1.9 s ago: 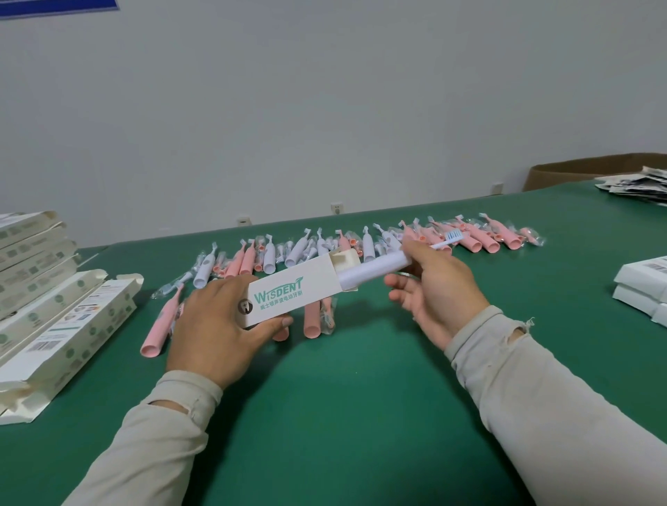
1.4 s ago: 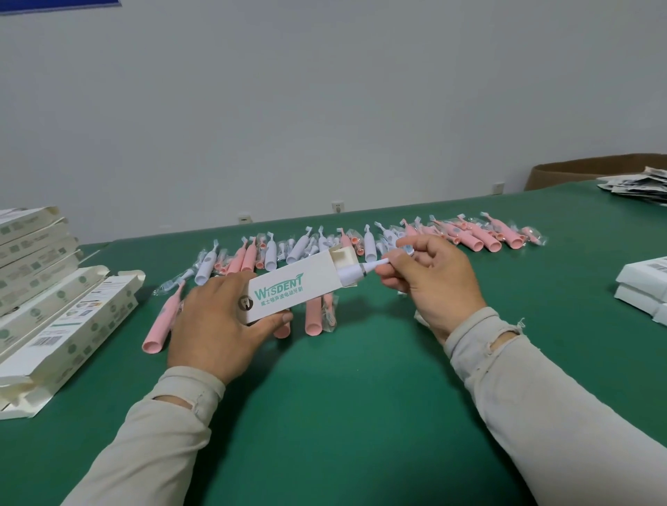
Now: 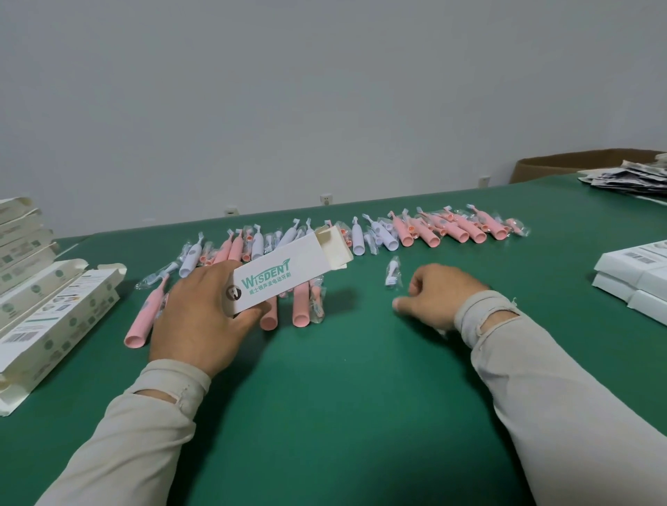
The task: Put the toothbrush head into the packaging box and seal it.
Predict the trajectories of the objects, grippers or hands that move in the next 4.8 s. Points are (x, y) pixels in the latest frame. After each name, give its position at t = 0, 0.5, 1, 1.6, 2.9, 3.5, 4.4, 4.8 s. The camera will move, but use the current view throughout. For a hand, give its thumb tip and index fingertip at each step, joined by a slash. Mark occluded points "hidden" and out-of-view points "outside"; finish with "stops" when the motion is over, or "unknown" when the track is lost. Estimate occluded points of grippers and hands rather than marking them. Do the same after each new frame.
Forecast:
white Wisdent packaging box: (279, 272) (287, 277) (295, 280) (287, 274) (294, 280) (296, 281) (296, 280) (309, 270)
wrapped white toothbrush head: (425, 317) (371, 233) hidden hidden hidden hidden hidden hidden
wrapped white toothbrush head: (393, 272) (393, 272) (393, 272) (393, 272) (357, 252) hidden hidden hidden
left hand: (262, 303)/(243, 271) (272, 305)/(252, 270) (275, 310)/(257, 267) (266, 306)/(251, 273) (274, 310)/(255, 276) (280, 312)/(261, 279) (278, 311)/(257, 267) (283, 314)/(265, 260)
right hand: (397, 302)/(414, 305) (385, 226)/(399, 215) (348, 257)/(343, 265) (395, 251)/(380, 244) (364, 250)/(360, 244) (371, 286)/(349, 223) (348, 258)/(348, 258) (347, 262)/(353, 248)

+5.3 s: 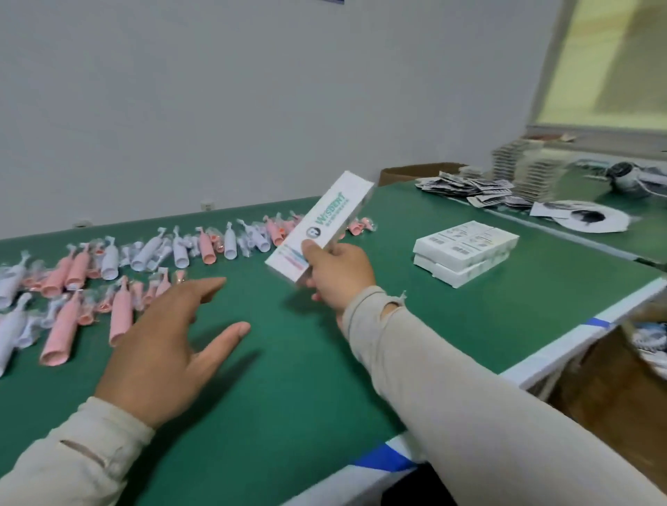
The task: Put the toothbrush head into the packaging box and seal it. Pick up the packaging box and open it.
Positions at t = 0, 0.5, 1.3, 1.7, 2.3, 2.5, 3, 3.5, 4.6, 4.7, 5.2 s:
white Wisdent packaging box: (321, 225) (456, 230) hidden hidden hidden hidden hidden hidden (408, 234) stops
white Wisdent packaging box: outside outside outside outside outside (151, 204) (44, 294) (58, 291) (116, 273) (145, 265) (161, 290)
left hand: (243, 334)/(225, 286) (286, 340)/(283, 328) (206, 333)/(203, 325) outside outside (171, 287)/(161, 280) (49, 252)/(103, 243) (71, 260)/(142, 252) (133, 263)/(178, 288) (167, 295)/(170, 300) (140, 325)/(112, 289)
right hand: (304, 245)/(301, 256) (445, 224)/(446, 222) (233, 277)/(243, 279) (150, 339)/(151, 350) (141, 282)/(144, 281) (171, 232)/(157, 240) (119, 305)/(154, 272) (134, 308)/(149, 307) (138, 342)/(165, 321) (152, 306)/(161, 299) (212, 240)/(216, 251)

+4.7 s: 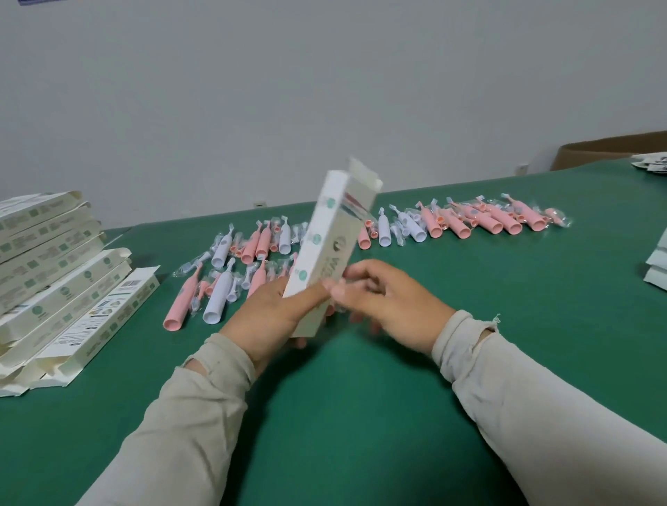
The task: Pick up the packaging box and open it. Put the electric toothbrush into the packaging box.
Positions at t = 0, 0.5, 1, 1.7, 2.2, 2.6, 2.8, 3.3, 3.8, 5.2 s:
white Wisdent packaging box: (329, 250) (339, 275) (326, 265) (316, 267) (300, 268) (250, 244) (252, 244) (301, 256) (314, 265) (328, 277)
pink electric toothbrush: (323, 293) (323, 293) (323, 293) (323, 293) (323, 293) (323, 293) (310, 291) (392, 309) (460, 219) (394, 269)
wrapped pink toothbrush head: (337, 294) (337, 294) (337, 294) (337, 294) (337, 294) (337, 294) (363, 308) (426, 341) (470, 328) hidden
left hand: (343, 282)/(340, 285) (313, 304)/(293, 266) (310, 293)/(270, 257) (300, 293)/(263, 258) (295, 290)/(256, 259) (228, 276)/(198, 258) (224, 279)/(201, 257) (265, 289)/(244, 258) (274, 295)/(257, 261) (301, 304)/(275, 267)
right hand: (332, 291)/(334, 283) (387, 229)/(387, 241) (375, 248)/(374, 229) (382, 237)/(374, 257) (358, 266)/(352, 231) (334, 252)/(340, 237) (317, 282)/(317, 265) (390, 305)/(396, 294) (441, 218)/(451, 247) (404, 272)/(389, 261)

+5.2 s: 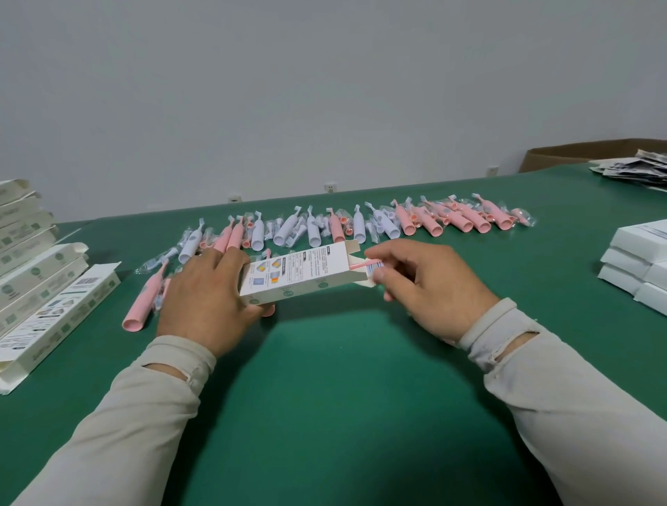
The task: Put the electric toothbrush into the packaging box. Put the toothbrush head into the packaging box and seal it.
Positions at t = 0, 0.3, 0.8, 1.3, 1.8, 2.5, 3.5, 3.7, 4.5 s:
white Wisdent packaging box: (298, 273) (300, 277) (306, 279) (305, 274) (302, 274) (306, 275) (303, 272) (304, 272) (318, 283)
wrapped pink toothbrush head: hidden hidden hidden (441, 326) (406, 247) (413, 242) (388, 266) (391, 261) (390, 268)
left hand: (272, 302)/(244, 264) (273, 305)/(248, 266) (271, 307)/(252, 263) (274, 303)/(251, 258) (273, 303)/(245, 255) (272, 307)/(251, 263) (272, 300)/(243, 253) (273, 300)/(243, 252) (306, 310)/(274, 266)
right hand: (375, 269)/(361, 258) (372, 269)/(361, 256) (360, 285)/(361, 289) (421, 336)/(439, 331) (395, 232)/(401, 253) (403, 231)/(406, 249) (377, 263)/(383, 268) (384, 258)/(388, 263) (384, 268)/(390, 271)

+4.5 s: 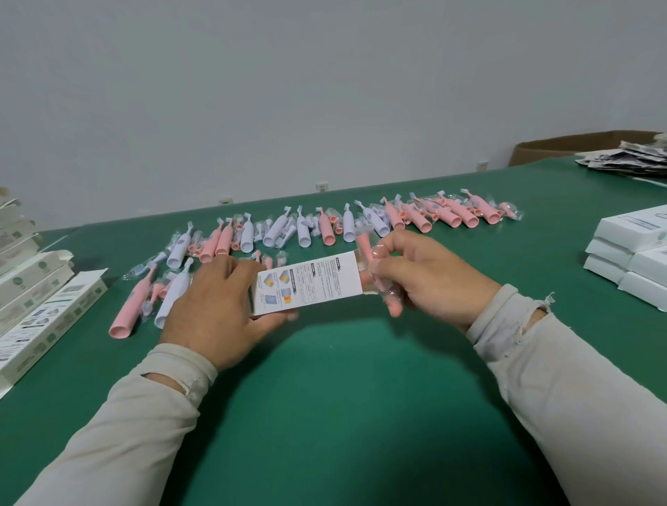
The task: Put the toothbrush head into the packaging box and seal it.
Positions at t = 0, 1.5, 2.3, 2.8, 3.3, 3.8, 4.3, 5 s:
white Wisdent packaging box: (306, 283) (299, 276) (276, 261) (272, 262) (283, 270) (299, 280) stops
wrapped pink toothbrush head: hidden hidden (385, 285) (363, 249) (354, 244) (359, 256) hidden hidden
left hand: (294, 310)/(262, 267) (269, 304)/(254, 261) (256, 295)/(228, 262) (254, 296)/(228, 263) (264, 301)/(241, 262) (276, 309)/(258, 264) (282, 311)/(263, 264) (287, 313)/(267, 268)
right hand: (371, 265)/(376, 268) (359, 267)/(357, 246) (392, 289)/(407, 295) (378, 243)/(378, 253) (381, 252)/(374, 252) (365, 254)/(362, 252) (376, 260)/(376, 234) (361, 261)/(347, 236)

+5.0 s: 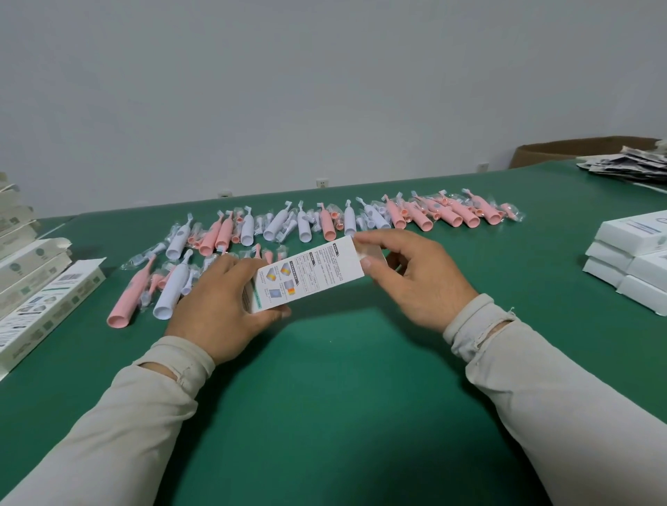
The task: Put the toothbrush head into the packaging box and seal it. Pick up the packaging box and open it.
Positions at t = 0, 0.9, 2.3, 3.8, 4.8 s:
white Wisdent packaging box: (305, 274) (343, 258) outside hidden hidden
white Wisdent packaging box: (44, 309) (44, 309) hidden (21, 287) (190, 268)
left hand: (287, 307)/(268, 261) (324, 312)/(317, 263) (396, 312)/(392, 296) (42, 289)/(16, 300) (209, 229)/(237, 235)
right hand: (363, 257)/(350, 232) (370, 245)/(390, 204) (524, 256)/(519, 266) (268, 298)/(270, 313) (264, 285)/(273, 290)

